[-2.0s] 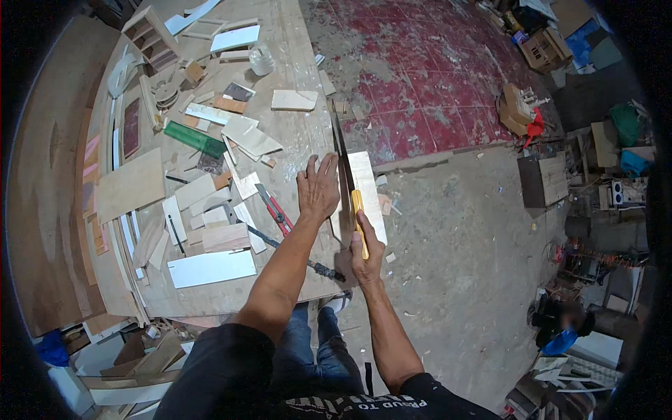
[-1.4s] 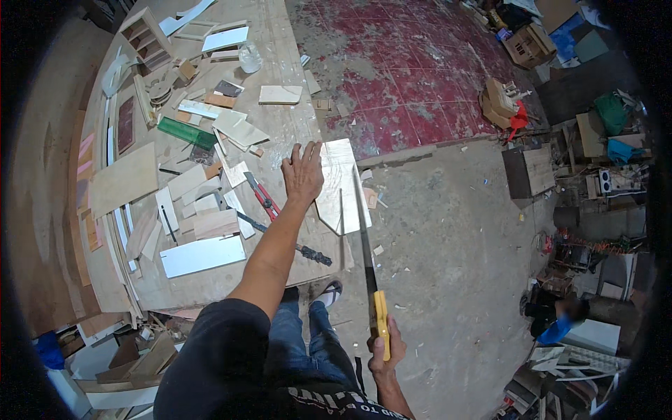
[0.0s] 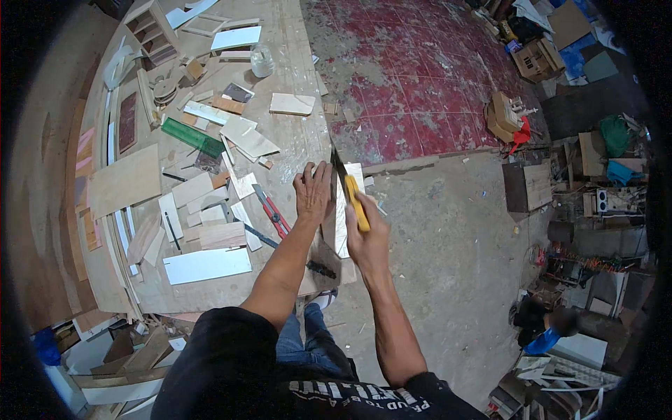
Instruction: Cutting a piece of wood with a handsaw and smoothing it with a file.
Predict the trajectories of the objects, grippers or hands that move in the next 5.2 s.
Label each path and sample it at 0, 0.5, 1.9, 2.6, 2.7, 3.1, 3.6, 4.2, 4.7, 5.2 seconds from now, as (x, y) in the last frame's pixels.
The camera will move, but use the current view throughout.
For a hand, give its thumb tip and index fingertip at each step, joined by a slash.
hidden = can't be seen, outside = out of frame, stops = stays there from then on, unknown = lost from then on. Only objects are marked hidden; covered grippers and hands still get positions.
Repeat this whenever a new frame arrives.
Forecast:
handsaw with yellow handle: (346, 185) (346, 204) (433, 136) (405, 222) (391, 223) (281, 178) (270, 183) (275, 179) stops
plywood board with cut corner: (344, 210) (355, 205) (400, 186) (238, 297) (227, 301) (223, 324) (176, 324) (103, 245) stops
left hand: (331, 185)/(331, 164) (333, 182)/(330, 163) (357, 211)/(348, 199) (268, 306)/(253, 288) (261, 310)/(248, 296) (248, 325)/(242, 316) (203, 326)/(202, 319) (148, 258)/(161, 259) (265, 361)/(260, 356) (245, 352)/(237, 349)
right hand: (355, 210)/(364, 194) (353, 256)/(364, 236) (428, 148)/(422, 143) (408, 247)/(407, 228) (402, 257)/(396, 245) (341, 242)/(308, 239) (326, 234)/(312, 226) (373, 294)/(376, 284) (265, 268)/(253, 246) (253, 267)/(232, 243)

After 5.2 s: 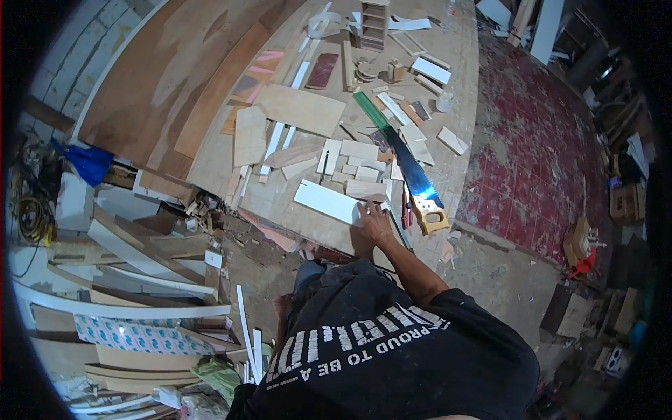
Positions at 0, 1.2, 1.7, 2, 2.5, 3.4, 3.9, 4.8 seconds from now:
long white laminated board: (330, 203) (304, 196) (294, 184) stops
pinkish rectangular wood piece: (365, 190) (366, 215) (367, 205) (362, 204) (354, 207) (349, 190) (349, 182) (353, 178)
pointed wood piece: (293, 154) (293, 154) (293, 154) (293, 154) (299, 156) (313, 187) (321, 194) (325, 191)
left hand: (286, 295)/(281, 288) (302, 214)/(308, 189) (290, 210)/(283, 185) (287, 205)/(285, 182) (295, 170)/(293, 150) (315, 186)/(317, 178) (322, 197)/(327, 182) (328, 186)/(334, 163)
right hand: (361, 229)/(359, 203) (369, 233)/(385, 221) (376, 221)/(387, 210) (374, 218)/(378, 212) (370, 218)/(376, 208) (357, 209)/(364, 197) (354, 202)/(363, 184) (359, 202)/(367, 184)

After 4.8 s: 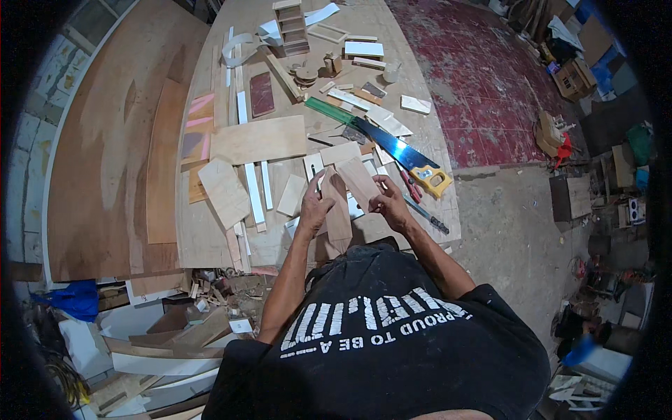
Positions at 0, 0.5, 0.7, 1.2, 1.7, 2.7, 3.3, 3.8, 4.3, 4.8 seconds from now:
pinkish rectangular wood piece: (359, 183) (349, 182) (348, 182) (339, 181) (338, 191) (334, 200) (347, 188) (350, 195) (361, 185) (348, 179)
pointed wood piece: (336, 209) (336, 214) (337, 213) (339, 209) (342, 217) (327, 209) (325, 189) (326, 188) (345, 204) (343, 202)
left hand: (333, 203)/(326, 177) (330, 196)/(324, 177) (331, 193)/(323, 171) (334, 190)/(322, 165) (341, 201)/(327, 170) (328, 213)/(320, 176) (331, 203)/(320, 171) (342, 202)/(320, 172) (332, 194)/(327, 175) (338, 188)/(328, 171)
right hand: (372, 202)/(370, 182) (366, 198)/(363, 178) (363, 202)/(361, 179) (363, 205)/(357, 183) (351, 214)/(348, 187) (339, 225)/(337, 183) (346, 214)/(350, 175) (350, 217)/(350, 187) (368, 186)/(356, 188) (351, 190)/(341, 178)

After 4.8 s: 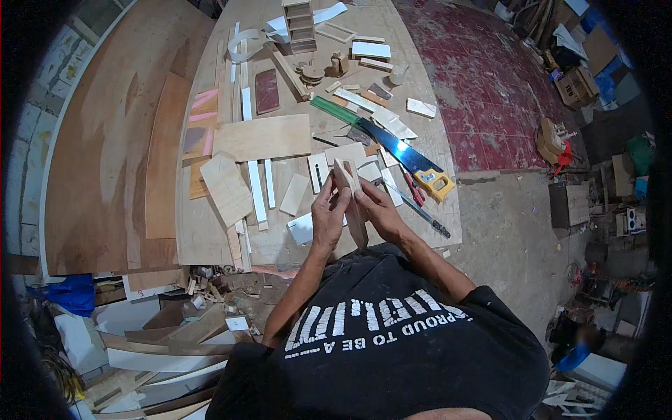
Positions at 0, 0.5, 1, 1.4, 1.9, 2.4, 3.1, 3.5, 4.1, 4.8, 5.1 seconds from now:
plywood board with cut corner: (227, 189) (227, 189) (227, 189) (227, 189) (227, 189) (227, 189) (225, 183) (216, 182) stops
pinkish rectangular wood piece: (355, 181) (355, 185) (371, 177) (375, 178) (374, 176) (355, 200) (367, 203) (369, 205) (370, 206) (371, 209) (363, 207)
pointed wood piece: (351, 204) (350, 206) (357, 191) (360, 189) (361, 189) (349, 210) (379, 210) (384, 215) (380, 207) (380, 209) (371, 205)
large rectangular plywood panel: (262, 138) (262, 138) (262, 138) (262, 138) (262, 138) (262, 138) (262, 138) (262, 138) (262, 137) (265, 124) (230, 127)
left hand: (345, 189)/(334, 171) (357, 194)/(342, 172) (372, 198)/(346, 171) (373, 200)/(348, 172) (365, 200)/(346, 173) (346, 204)/(344, 198) (255, 208)/(227, 198) (262, 205)/(246, 195) (283, 164)/(284, 168) (262, 133)/(262, 135) (206, 147)/(202, 146)
right hand: (358, 192)/(348, 179) (358, 194)/(350, 181) (377, 190)/(361, 176) (379, 191)/(362, 176) (364, 190)/(359, 184) (354, 198)/(350, 195) (379, 202)/(378, 200) (381, 215)/(388, 198) (376, 225)/(389, 191) (380, 228)/(389, 196) (375, 226)/(377, 190)

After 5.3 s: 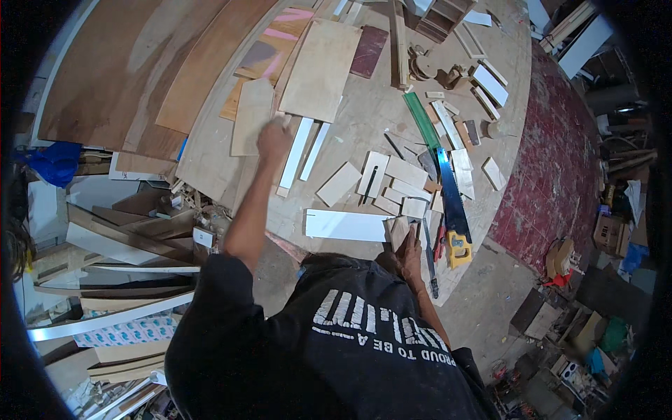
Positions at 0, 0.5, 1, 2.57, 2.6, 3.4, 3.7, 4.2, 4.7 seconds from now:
pinkish rectangular wood piece: (392, 231) (393, 226) (394, 225) (350, 202) (348, 200) (342, 179) (336, 177) (334, 172) (379, 201)
pointed wood piece: (399, 235) (399, 232) (399, 234) (392, 247) (388, 243) (387, 251) stops
pale rectangular wood piece: (373, 174) (373, 174) (373, 174) (373, 174) (373, 174) (369, 173) (368, 173) (396, 171) (398, 220)
narrow brown wood strip: (287, 147) (268, 159) (287, 159) (289, 152) stops
left hand: (288, 129)/(279, 127) (291, 178)/(285, 168) (294, 175)/(279, 166) (349, 221)/(343, 198) (345, 218)/(337, 195) (340, 198)/(325, 179) (337, 195)/(322, 178) (340, 188)/(327, 167) (380, 212)/(381, 186)
right hand: (389, 254)/(413, 226) (388, 249)/(413, 222) (389, 247)/(416, 222) (399, 251)/(403, 239) (396, 246)/(400, 235) (376, 188)/(377, 152) (377, 182)/(375, 150) (406, 168)/(409, 157) (404, 194)/(406, 184)

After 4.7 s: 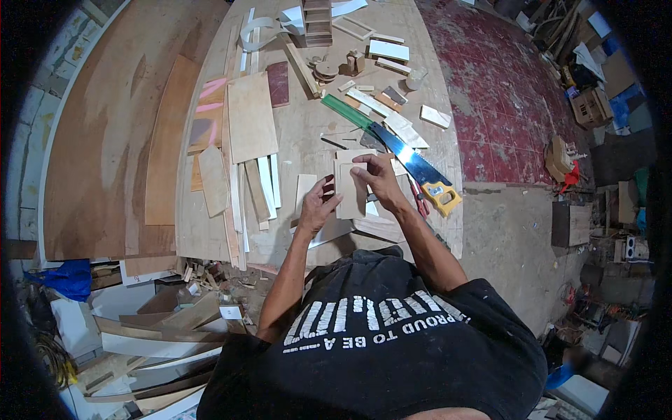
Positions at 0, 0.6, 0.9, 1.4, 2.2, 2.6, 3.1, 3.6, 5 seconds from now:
pinkish rectangular wood piece: (338, 189) (347, 208) (349, 201) (347, 205) (344, 214) (346, 217) (336, 210) (358, 210) (407, 204)
pale rectangular wood piece: (353, 190) (361, 208) (355, 206) (357, 209) (351, 217) (354, 218) (343, 207) (365, 207) (415, 197)
left hand: (342, 196)/(335, 177) (355, 220)/(348, 191) (358, 223)/(347, 192) (357, 229)/(347, 195) (356, 241)/(347, 211) (359, 231)/(343, 191) (350, 223)/(333, 195) (357, 209)/(343, 185) (348, 158)/(352, 150)
right hand: (353, 171)/(352, 164) (357, 185)/(365, 171) (351, 208)/(358, 176) (355, 212)/(361, 179) (350, 228)/(355, 189) (351, 218)/(360, 188) (346, 222)/(350, 203) (361, 235)/(365, 211) (408, 225)/(421, 202)

